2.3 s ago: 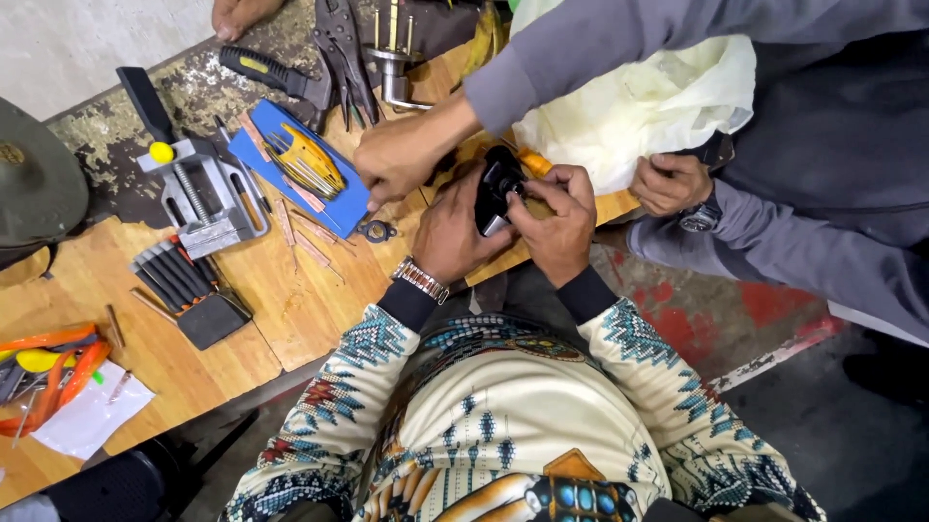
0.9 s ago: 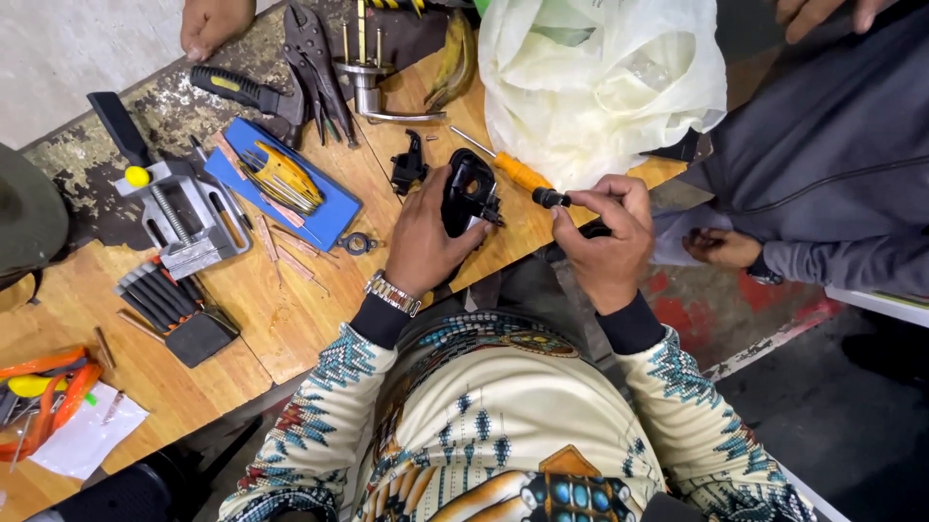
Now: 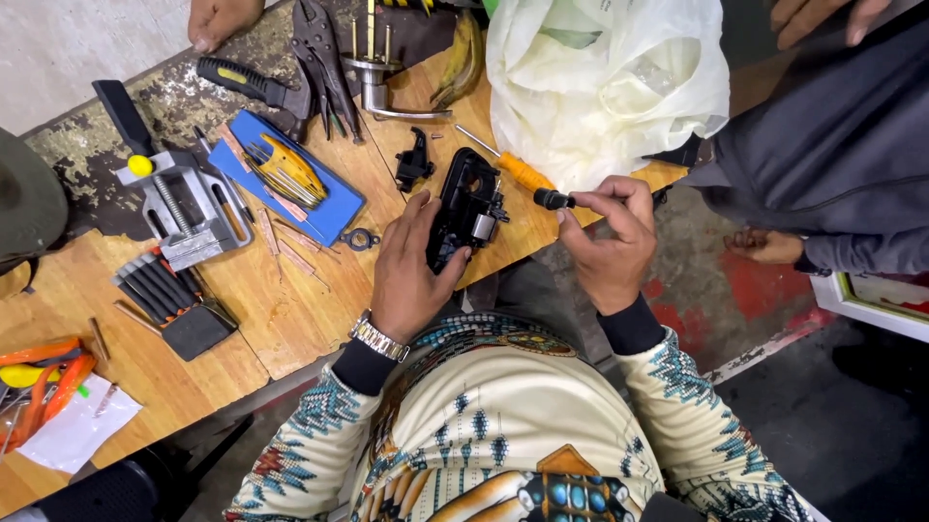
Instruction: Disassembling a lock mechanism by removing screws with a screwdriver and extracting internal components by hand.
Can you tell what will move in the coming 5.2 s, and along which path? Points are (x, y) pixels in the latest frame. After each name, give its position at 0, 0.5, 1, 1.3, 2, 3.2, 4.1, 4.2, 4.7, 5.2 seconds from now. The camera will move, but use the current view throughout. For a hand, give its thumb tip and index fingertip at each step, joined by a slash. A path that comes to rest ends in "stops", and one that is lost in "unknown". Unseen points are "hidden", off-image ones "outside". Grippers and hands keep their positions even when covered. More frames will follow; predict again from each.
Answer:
black lock cylinder: (553, 199) (539, 252) (606, 268) (623, 261) (612, 230) (642, 205) (883, 134) stops
left hand: (468, 248)/(439, 199) (518, 217)/(533, 244) (556, 216)/(563, 245) (584, 228)/(592, 241) (586, 238)/(579, 201) (548, 251)/(534, 221) (389, 282)/(379, 277) (382, 282)/(383, 288) (364, 280)/(372, 291) (365, 282)/(370, 290)
right hand: (563, 204)/(575, 193) (539, 247)/(553, 234) (576, 261)/(601, 233) (585, 269)/(602, 208) (583, 248)/(602, 200) (615, 218)/(611, 184) (629, 220)/(619, 197) (604, 236)/(604, 205) (589, 258)/(612, 199) (587, 251)/(604, 199)

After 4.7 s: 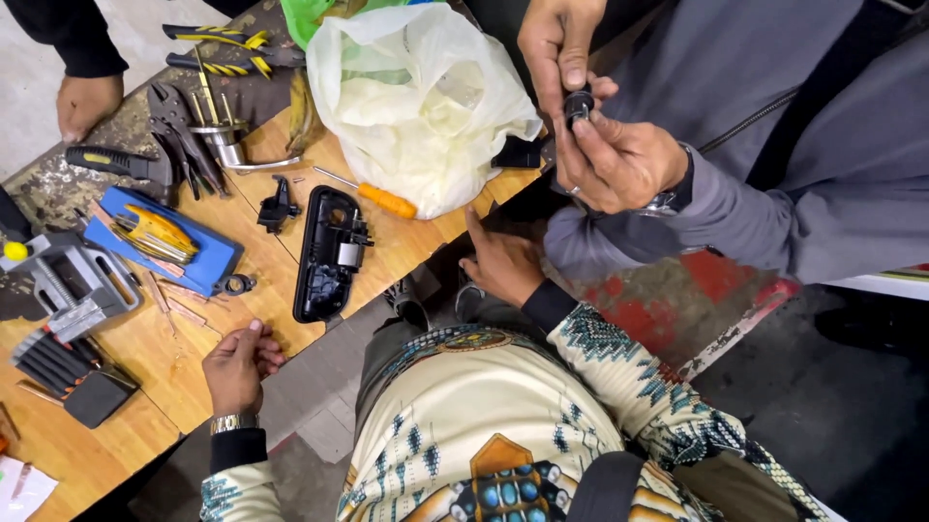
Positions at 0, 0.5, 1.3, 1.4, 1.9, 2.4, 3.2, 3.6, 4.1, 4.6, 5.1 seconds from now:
metal retaining ring with tabs: (237, 284) (237, 284) (237, 284) (237, 284) (237, 284) (228, 286) (240, 278) (224, 297) (220, 302) (220, 304) (247, 272)
left hand: (253, 322)/(266, 331) (256, 323)/(266, 330) (291, 303)/(277, 291) (292, 300)/(284, 291) (248, 306)/(213, 309) (239, 300)/(213, 276) (254, 287)/(231, 269) (241, 304)/(212, 290) (233, 308)/(203, 294) (233, 312)/(201, 297) (263, 279)/(231, 260)
right hand: (462, 266)/(471, 208) (463, 260)/(470, 210) (453, 260)/(469, 213) (453, 258)/(468, 213) (453, 257)/(469, 212) (454, 257)/(470, 213) (457, 256)/(469, 212) (280, 265)/(264, 247) (235, 226)/(249, 230) (238, 270)/(258, 269) (332, 275)/(307, 245)

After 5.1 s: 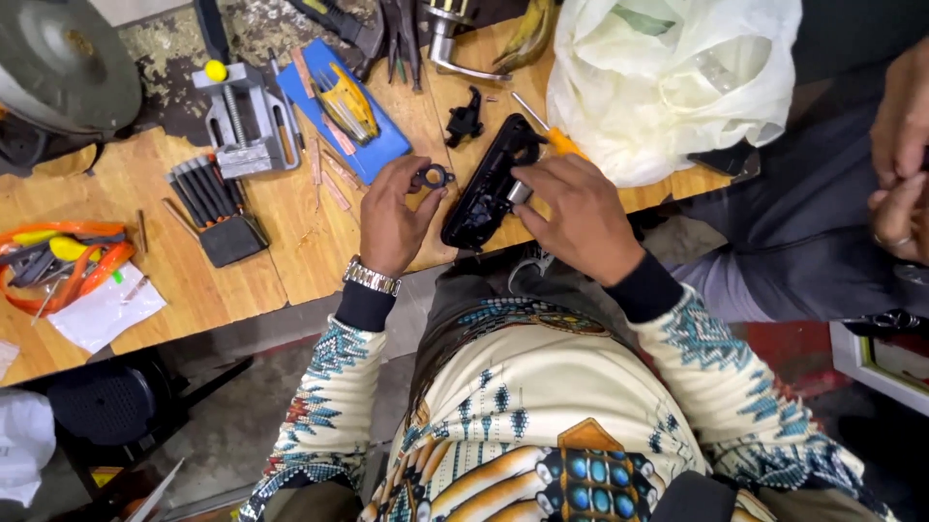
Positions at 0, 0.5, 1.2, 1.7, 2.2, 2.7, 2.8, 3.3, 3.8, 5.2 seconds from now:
black door handle housing: (489, 183) (496, 183) (496, 183) (498, 185) (497, 183) (506, 179) (514, 177) stops
black lock cylinder: outside outside outside outside outside outside outside outside (680, 259) (652, 214)
metal retaining ring with tabs: (433, 177) (444, 177) (450, 162) stops
left hand: (442, 189)/(427, 159) (454, 190)/(444, 159) (450, 195)/(421, 153) (449, 242)/(439, 230) (435, 236)/(427, 226) (423, 235)/(416, 227) (413, 230)/(414, 230) (496, 262)/(493, 237) (619, 258)/(661, 230) (600, 218)/(634, 194)
right hand: (516, 210)/(510, 172) (594, 265)/(599, 238) (619, 267)/(622, 240) (619, 267)/(621, 241) (613, 245)/(614, 224) (593, 212)/(615, 224) (593, 213)/(615, 225) (626, 221)/(626, 238) (603, 233)/(604, 253) (601, 198)/(587, 214)

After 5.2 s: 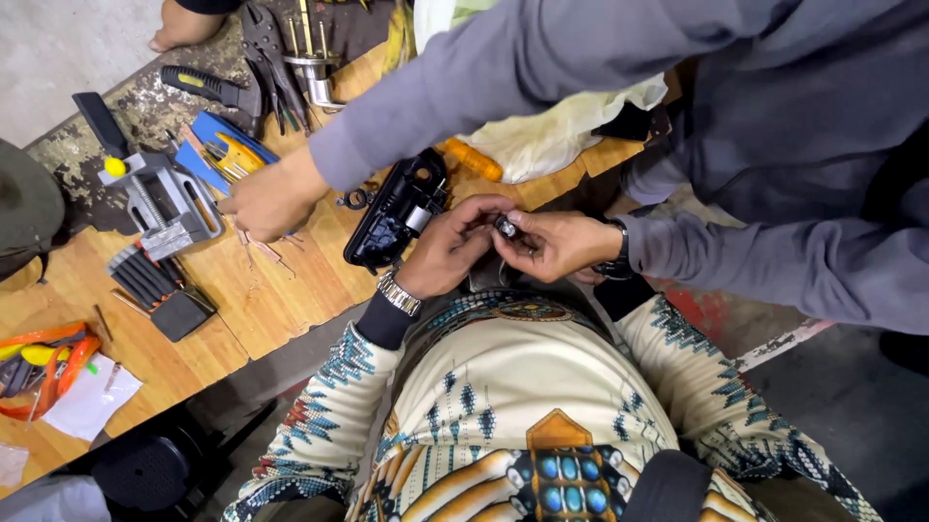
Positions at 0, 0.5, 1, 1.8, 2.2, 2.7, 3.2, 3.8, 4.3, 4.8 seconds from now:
black lock cylinder: (508, 228) (505, 228) (507, 219) (496, 215) (500, 211) (498, 219) (491, 227) (488, 224) (485, 220) (482, 220)
left hand: (489, 230)/(513, 201) (484, 231)/(507, 202) (487, 226)/(504, 194) (482, 220)/(490, 197) (488, 221)/(492, 199) (483, 224)/(490, 203) (474, 231)/(486, 209) (473, 230)/(481, 208) (474, 232)/(479, 208) (466, 227)/(474, 206)
right hand: (514, 198)/(505, 217) (509, 206)/(504, 227) (507, 203)/(504, 220) (495, 204)/(498, 217) (498, 207)/(501, 219) (493, 216)/(497, 222) (493, 220)/(494, 231) (493, 217)/(494, 229) (536, 250)/(528, 253) (527, 188)/(516, 187)

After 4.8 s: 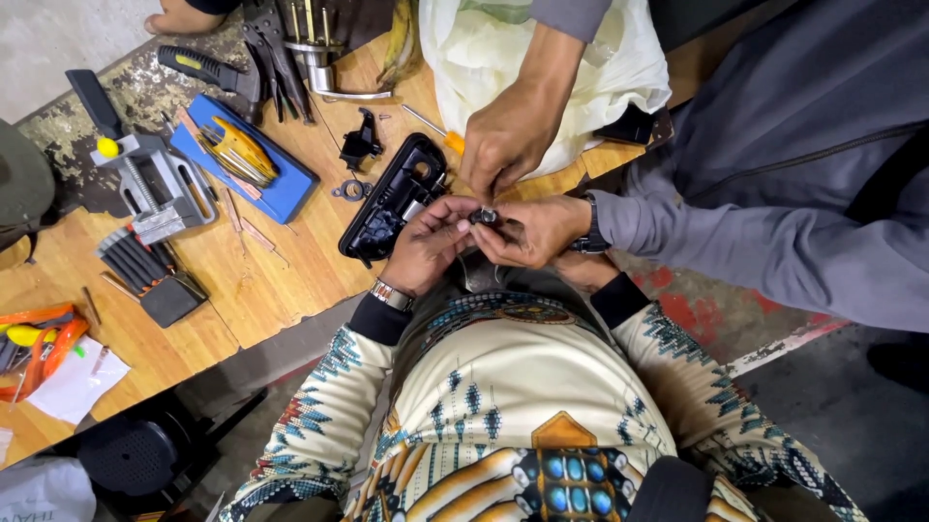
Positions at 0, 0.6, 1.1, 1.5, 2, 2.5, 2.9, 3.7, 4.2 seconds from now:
black lock cylinder: (485, 216) (483, 217) (479, 216) (478, 214) (477, 214) (479, 216) (469, 225) (464, 242) (436, 241)
left hand: (468, 223)/(477, 202) (465, 220)/(475, 202) (464, 222)/(474, 205) (467, 218)/(478, 200) (462, 222)/(468, 209) (462, 221)/(469, 201) (458, 221)/(470, 203) (450, 232)/(472, 217) (425, 228)/(439, 222)
right hand: (531, 186)/(520, 184) (547, 237)/(546, 229) (526, 245)/(531, 248) (521, 254)/(526, 262) (528, 285)/(520, 271) (542, 311)/(521, 283) (552, 319)/(528, 293) (514, 218)/(518, 191) (517, 210)/(523, 198)

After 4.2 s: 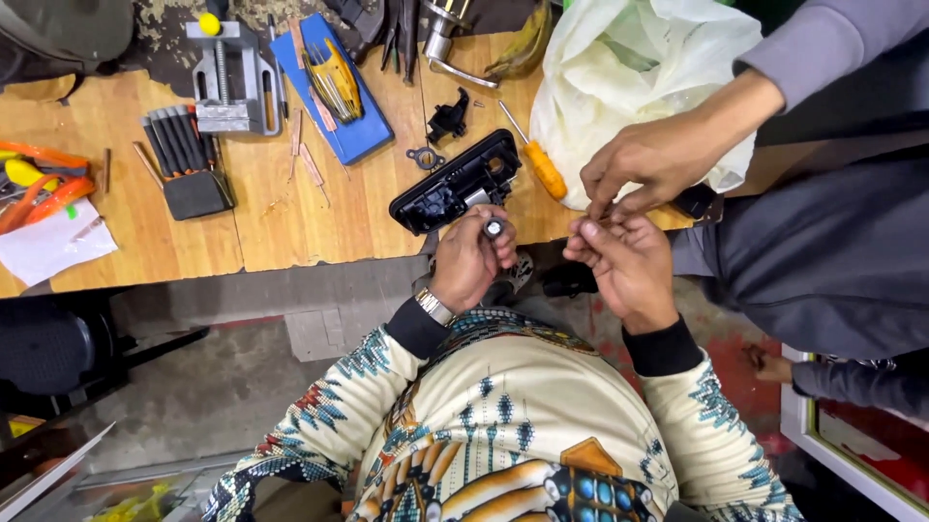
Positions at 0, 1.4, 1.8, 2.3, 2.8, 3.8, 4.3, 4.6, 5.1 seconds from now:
black lock cylinder: (493, 229) (485, 228) (492, 227) (495, 233) (487, 229) (405, 144) (451, 172) (456, 184) (460, 182)
copper-handled lock pick: (598, 225) (534, 264) (521, 252) (517, 248) (524, 253) (533, 241) (535, 260) (508, 260) (507, 250)
left hand: (489, 213)/(503, 213) (494, 196)/(503, 215) (493, 198)/(504, 215) (498, 205)/(510, 223) (490, 200)/(503, 222) (391, 91)/(421, 134) (446, 125)/(465, 165) (455, 139)/(473, 177) (465, 142)/(477, 174)
right hand: (586, 227)/(593, 218) (516, 244)/(517, 241) (497, 240)/(509, 238) (501, 242)/(504, 233) (507, 247)/(515, 231) (520, 235)/(509, 221) (502, 246)/(496, 220) (485, 247)/(473, 224) (483, 236)/(480, 217)

